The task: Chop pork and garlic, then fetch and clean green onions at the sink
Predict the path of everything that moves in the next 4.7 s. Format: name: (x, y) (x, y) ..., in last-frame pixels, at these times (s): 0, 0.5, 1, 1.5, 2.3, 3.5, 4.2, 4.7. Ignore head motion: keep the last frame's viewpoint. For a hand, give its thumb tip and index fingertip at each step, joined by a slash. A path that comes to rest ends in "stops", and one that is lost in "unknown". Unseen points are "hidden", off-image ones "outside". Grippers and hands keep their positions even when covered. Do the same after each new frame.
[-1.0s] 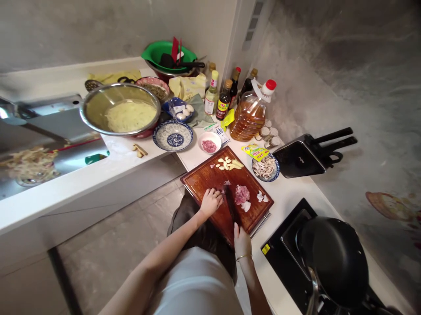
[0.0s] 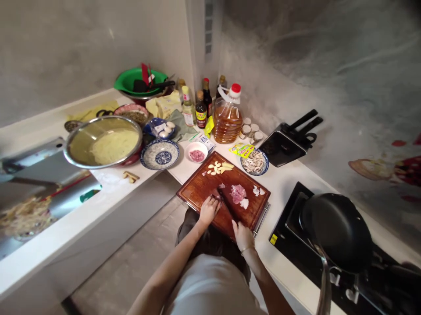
black kitchen cleaver: (228, 205) (236, 205) (223, 202) (235, 202) (224, 199) (221, 202) (219, 206) (230, 206)
small piece of raw pork: (216, 197) (221, 199) (218, 201) (218, 201) (216, 200) (214, 203) (212, 206) (217, 201)
right hand: (235, 222)/(237, 228) (242, 223)/(239, 228) (228, 217)/(230, 223) (241, 221)/(238, 225) (229, 217)/(228, 223) (227, 219)/(228, 225) (224, 220)/(227, 226) (238, 224)/(237, 228)

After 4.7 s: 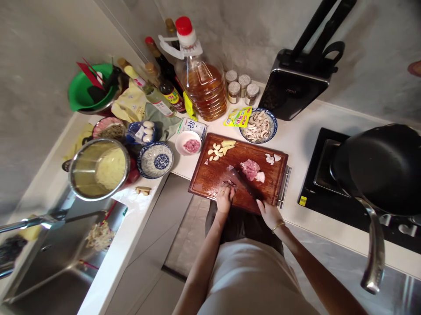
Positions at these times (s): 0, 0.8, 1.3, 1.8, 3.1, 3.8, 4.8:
black kitchen cleaver: (245, 185) (232, 181) (231, 184) (252, 173) (247, 178) (245, 184) (244, 185)
right hand: (258, 201)/(259, 203) (242, 197)/(245, 201) (240, 200)/(246, 203) (265, 186)/(262, 198) (258, 196)/(256, 195) (255, 200)/(254, 200) (254, 201)/(257, 206)

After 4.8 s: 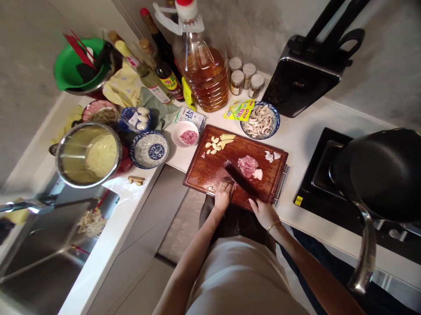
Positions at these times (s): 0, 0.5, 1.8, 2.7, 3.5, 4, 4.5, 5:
black kitchen cleaver: (241, 181) (237, 176) (229, 180) (235, 182) (240, 173) (241, 176) (234, 182) (229, 177)
right hand: (249, 199)/(252, 203) (246, 193)/(250, 197) (241, 197)/(247, 201) (246, 201)/(251, 204) (252, 187)/(253, 196) (253, 194)/(255, 198) (242, 199)/(247, 203) (240, 194)/(244, 198)

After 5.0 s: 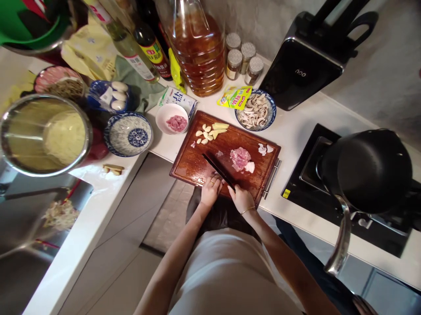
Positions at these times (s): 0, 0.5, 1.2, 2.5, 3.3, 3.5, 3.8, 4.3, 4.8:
black kitchen cleaver: (220, 170) (221, 171) (222, 173) (226, 175) (221, 176) (219, 173) (232, 170) (220, 168) (232, 167)

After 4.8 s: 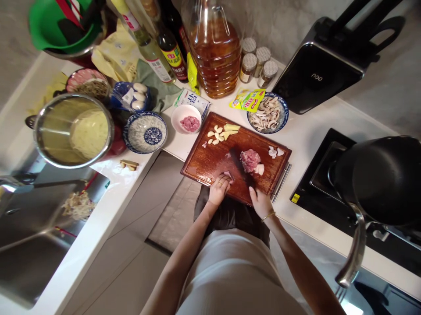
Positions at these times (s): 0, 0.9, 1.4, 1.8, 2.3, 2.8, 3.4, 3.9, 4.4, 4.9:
black kitchen cleaver: (241, 168) (229, 168) (231, 172) (233, 177) (236, 174) (234, 178) (230, 174) (242, 171) (238, 175) (237, 174)
right hand: (251, 188)/(251, 189) (241, 189)/(244, 195) unknown

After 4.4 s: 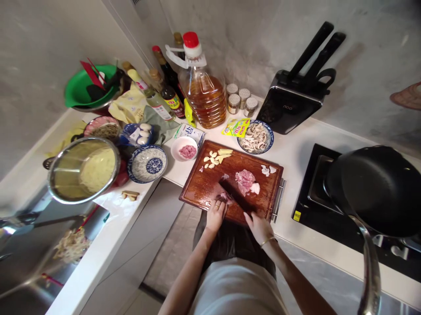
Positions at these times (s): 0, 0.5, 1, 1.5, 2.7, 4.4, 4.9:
black kitchen cleaver: (236, 195) (234, 195) (233, 198) (226, 192) (224, 190) (238, 188) (232, 192)
right hand: (245, 213)/(248, 216) (244, 215)/(245, 217) (241, 217)/(242, 219) (238, 213)/(241, 217) (236, 209)/(240, 214) (250, 202)/(249, 214) (242, 211)/(244, 213)

